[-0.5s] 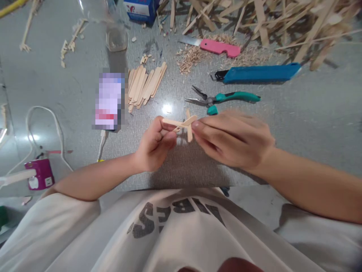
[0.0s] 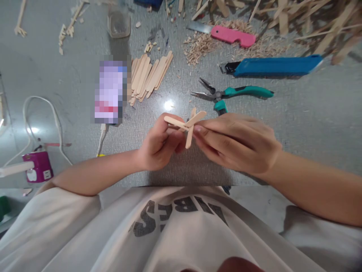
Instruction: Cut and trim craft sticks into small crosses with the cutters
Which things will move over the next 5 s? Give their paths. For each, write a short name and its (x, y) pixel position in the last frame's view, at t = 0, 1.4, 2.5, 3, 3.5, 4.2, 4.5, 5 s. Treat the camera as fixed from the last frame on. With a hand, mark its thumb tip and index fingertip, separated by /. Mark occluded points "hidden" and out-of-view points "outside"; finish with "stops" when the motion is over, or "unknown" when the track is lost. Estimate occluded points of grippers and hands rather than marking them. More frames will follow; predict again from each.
wooden craft stick cross: (189, 125) (186, 129) (189, 126) (189, 128) (190, 128) (187, 123) (185, 115) (184, 117)
left hand: (180, 136)/(193, 135) (182, 139)/(178, 141) (183, 133)/(180, 138) (184, 135)/(180, 143) (184, 135)/(180, 142) (189, 130)/(179, 134) (193, 120)/(176, 126) (192, 122)/(176, 125)

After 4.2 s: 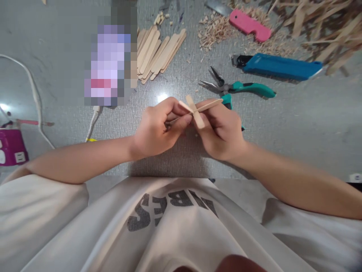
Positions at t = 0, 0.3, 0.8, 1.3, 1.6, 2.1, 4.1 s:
wooden craft stick cross: (195, 111) (194, 102) (193, 104) (194, 106) (195, 111) (194, 116) hidden
left hand: (198, 118)/(183, 122) (205, 107)/(180, 114) (204, 109)/(181, 113) (193, 111)/(188, 112) (193, 116)/(191, 115) (192, 122)/(192, 120) (170, 132)/(181, 131)
right hand: (196, 117)/(190, 125) (199, 111)/(188, 124) (196, 112)/(187, 125) (191, 117)/(191, 110) (195, 115)/(194, 119) (192, 120)/(197, 114) unknown

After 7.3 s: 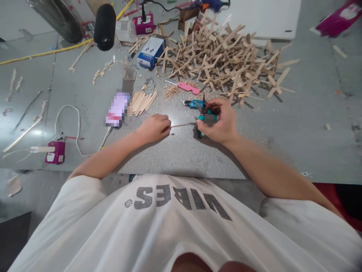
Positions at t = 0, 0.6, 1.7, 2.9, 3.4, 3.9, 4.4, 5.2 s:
teal-handled pliers: (203, 115) (201, 116) (190, 124) (197, 120) (197, 120) (197, 120) (197, 120) (200, 121)
blue utility knife: (197, 104) (197, 104) (197, 104) (201, 94) (177, 114) (174, 123) (168, 128) (142, 133)
single wooden craft stick: (176, 125) (154, 127) (154, 130) (155, 133) (157, 136) stops
left hand: (167, 127)/(165, 130) (146, 121)/(147, 125) (151, 128)/(150, 130) (151, 131)/(154, 133) (155, 130)/(157, 131) (151, 125)/(151, 126) (158, 128)/(158, 126) (138, 114)/(143, 121)
right hand: (197, 121)/(204, 105) (195, 123)/(200, 106) (187, 129)/(187, 121) (200, 102)/(202, 95) (183, 109)/(179, 114) (179, 116)/(179, 120) (169, 127)/(172, 127) (197, 133)/(203, 117)

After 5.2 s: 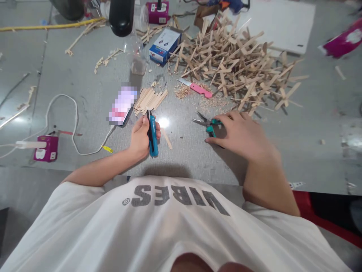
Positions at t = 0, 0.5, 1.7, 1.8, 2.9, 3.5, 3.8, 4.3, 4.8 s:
teal-handled pliers: (209, 125) (226, 113) (186, 137) (186, 137) (185, 137) (187, 136) (187, 136) stops
blue utility knife: (153, 134) (153, 133) (165, 137) (165, 136) (164, 137) (167, 138) stops
left hand: (148, 112)/(152, 120) (158, 122)/(159, 115) (171, 137)/(171, 129) (171, 137)/(171, 129) (170, 138)/(171, 129) (171, 147)/(175, 120) (170, 148)/(173, 120) (170, 149)/(171, 116) (168, 148)/(174, 121)
right hand: (205, 137)/(212, 121) (222, 116)/(217, 121) (184, 142)/(179, 139) (184, 141)/(179, 138) (183, 141)/(178, 139) (184, 141)/(180, 138) (184, 142)/(180, 138) (188, 140)/(182, 137) (189, 140)/(183, 138)

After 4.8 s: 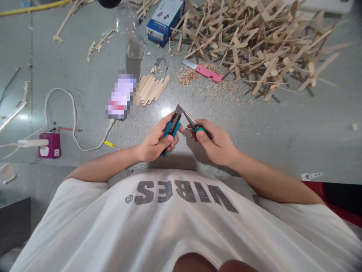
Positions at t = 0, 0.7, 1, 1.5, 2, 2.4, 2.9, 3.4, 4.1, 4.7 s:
teal-handled pliers: (196, 127) (193, 129) (192, 130) (195, 126) (194, 128) (195, 128) (196, 129) (192, 128) (185, 83) (180, 65)
blue utility knife: (171, 130) (171, 133) (172, 133) (171, 133) (169, 131) (168, 131) (169, 133) (167, 134) (169, 135) (162, 126)
left hand: (172, 141)/(178, 112) (173, 140)/(179, 114) (174, 141)/(177, 115) (173, 141)/(180, 116) (172, 138)/(177, 115) (172, 138)/(177, 115) (173, 138)/(179, 117) (177, 134)/(176, 115) (177, 145)/(177, 108) (169, 126)/(167, 98)
right hand: (195, 133)/(187, 130) (193, 135)/(184, 131) (191, 136)/(184, 131) (194, 131)/(187, 129) (194, 134)/(186, 129) (194, 134)/(186, 130) (194, 134)/(187, 134) (194, 126)/(189, 136) (176, 85)/(182, 93) (174, 72)/(182, 68)

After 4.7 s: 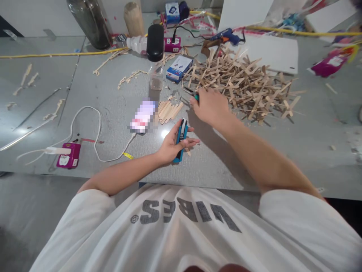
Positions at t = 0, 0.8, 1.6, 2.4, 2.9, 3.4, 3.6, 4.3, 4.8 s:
teal-handled pliers: (195, 95) (219, 117) (210, 128) (214, 122) stops
blue utility knife: (180, 141) (177, 141) (177, 141) (180, 147) (259, 122) (223, 130) (212, 136) (211, 141) (212, 141)
single wooden craft stick: hidden (187, 145) (187, 145) hidden hidden (183, 138) (184, 140) stops
left hand: (189, 140)/(183, 118) (184, 140)/(178, 125) (183, 137)/(176, 122) (184, 139)/(186, 134) (190, 151)/(191, 143) (181, 164)/(186, 148) (179, 161)/(188, 147) (178, 162)/(190, 149) (179, 163)/(191, 150)
right hand: (188, 100)/(193, 98) (214, 121)/(217, 115) (205, 132)/(205, 127) (180, 150)/(172, 152) (244, 125)/(250, 110) (216, 127)/(211, 119) (199, 133)/(199, 126) (197, 140)/(193, 130) (194, 138)/(194, 131)

